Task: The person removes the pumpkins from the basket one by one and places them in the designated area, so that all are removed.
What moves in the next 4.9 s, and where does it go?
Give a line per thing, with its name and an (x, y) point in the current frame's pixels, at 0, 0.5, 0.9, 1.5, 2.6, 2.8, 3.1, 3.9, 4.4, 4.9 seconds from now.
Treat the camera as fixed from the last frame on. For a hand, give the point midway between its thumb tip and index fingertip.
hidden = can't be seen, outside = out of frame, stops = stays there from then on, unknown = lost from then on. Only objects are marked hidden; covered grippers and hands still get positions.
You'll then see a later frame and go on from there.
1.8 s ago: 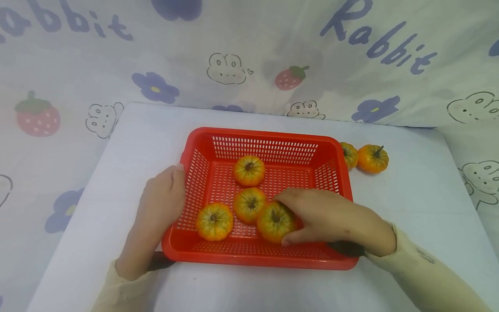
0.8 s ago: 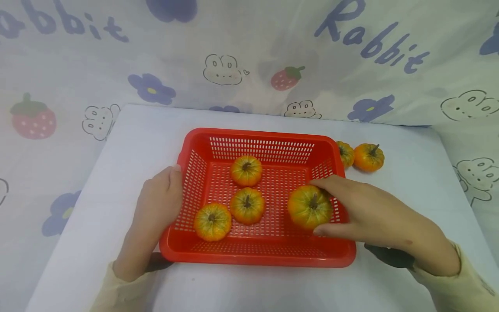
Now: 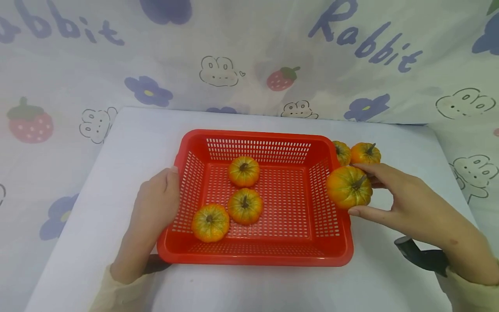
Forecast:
small orange pumpkin: (349, 187) (393, 165) (412, 152) (418, 156) (412, 155) (411, 155) (409, 155) stops
right hand: (345, 191) (372, 181) (390, 172) (405, 170) (407, 164) (406, 164) (405, 163) (401, 162) stops

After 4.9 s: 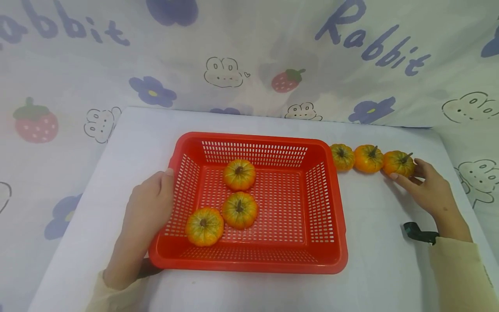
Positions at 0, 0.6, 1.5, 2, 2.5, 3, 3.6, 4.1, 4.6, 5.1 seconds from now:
right hand: (400, 167) (404, 167) (402, 154) (349, 153) (279, 179) (240, 206) (230, 213) stops

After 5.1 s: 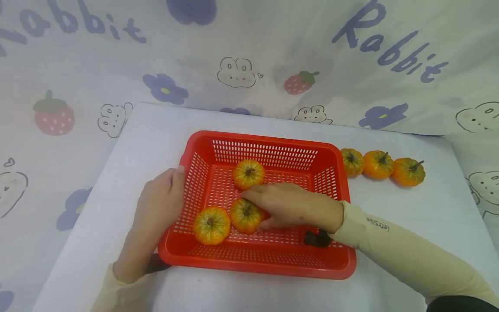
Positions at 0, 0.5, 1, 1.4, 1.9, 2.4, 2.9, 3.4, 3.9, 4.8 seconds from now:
small orange pumpkin: (247, 215) (247, 215) (248, 215) (247, 215) (248, 215) (248, 215) (247, 216) (248, 214) (263, 209) (332, 188)

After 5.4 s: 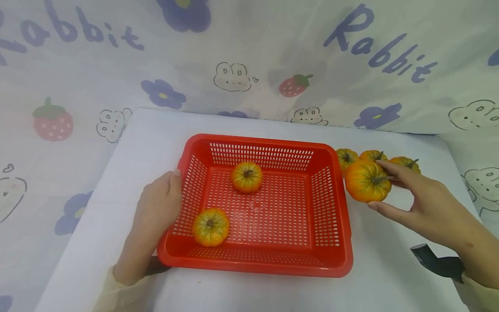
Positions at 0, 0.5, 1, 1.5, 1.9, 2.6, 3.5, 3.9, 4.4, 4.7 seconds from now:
small orange pumpkin: (368, 181) (373, 185) (364, 192) (358, 195) (358, 195) (356, 191) stops
right hand: (369, 186) (373, 189) (361, 196) (354, 197) (353, 197) (351, 193) (351, 192) (351, 192) (353, 192) (362, 187)

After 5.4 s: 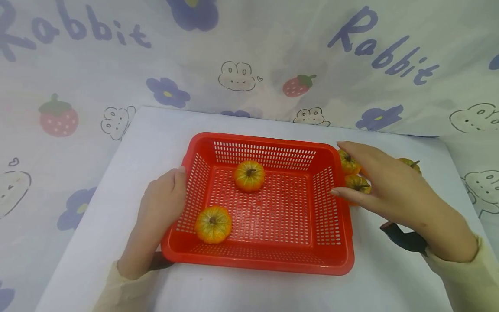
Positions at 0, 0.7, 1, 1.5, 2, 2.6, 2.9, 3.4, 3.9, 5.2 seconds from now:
right hand: (329, 171) (261, 174) (246, 176) (242, 178) stops

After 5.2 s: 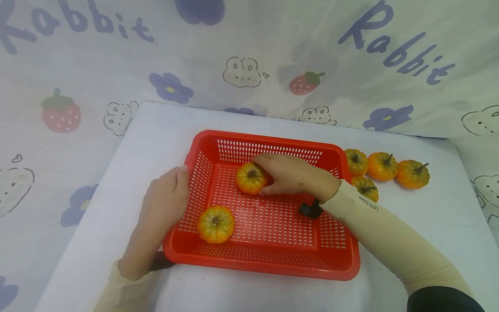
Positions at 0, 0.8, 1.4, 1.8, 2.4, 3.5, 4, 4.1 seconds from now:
small orange pumpkin: (251, 179) (249, 176) (249, 175) (260, 175) (286, 178) (368, 180) (396, 179) (402, 179)
right hand: (246, 178) (244, 176) (247, 174) (257, 177) (286, 178) (367, 185) (394, 185) (398, 184)

